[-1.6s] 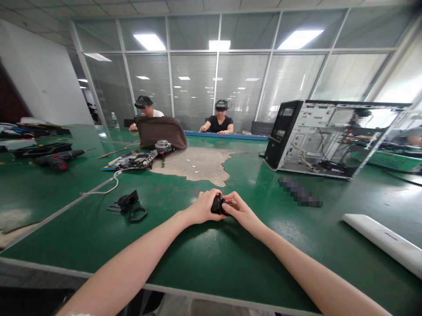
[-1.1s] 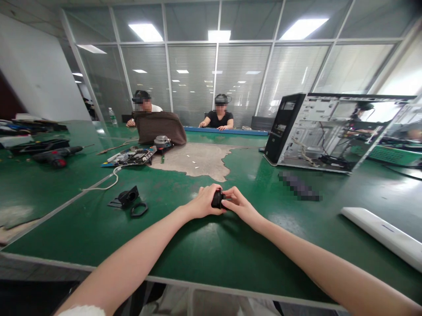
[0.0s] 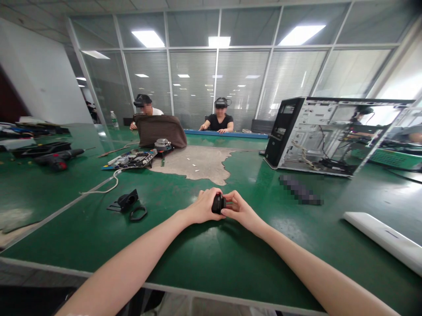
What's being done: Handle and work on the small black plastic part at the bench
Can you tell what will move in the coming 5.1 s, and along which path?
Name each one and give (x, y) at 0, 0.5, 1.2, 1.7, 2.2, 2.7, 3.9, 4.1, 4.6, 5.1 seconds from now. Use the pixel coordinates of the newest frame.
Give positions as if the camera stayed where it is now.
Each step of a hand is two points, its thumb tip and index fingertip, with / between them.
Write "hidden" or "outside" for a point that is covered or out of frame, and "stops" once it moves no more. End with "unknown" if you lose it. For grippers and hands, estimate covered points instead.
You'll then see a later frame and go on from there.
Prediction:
left hand: (224, 218)/(223, 196) (225, 217)/(223, 196) (224, 217)/(223, 196) (225, 218)/(223, 196) (226, 224)/(223, 182) (225, 218)/(224, 194) stops

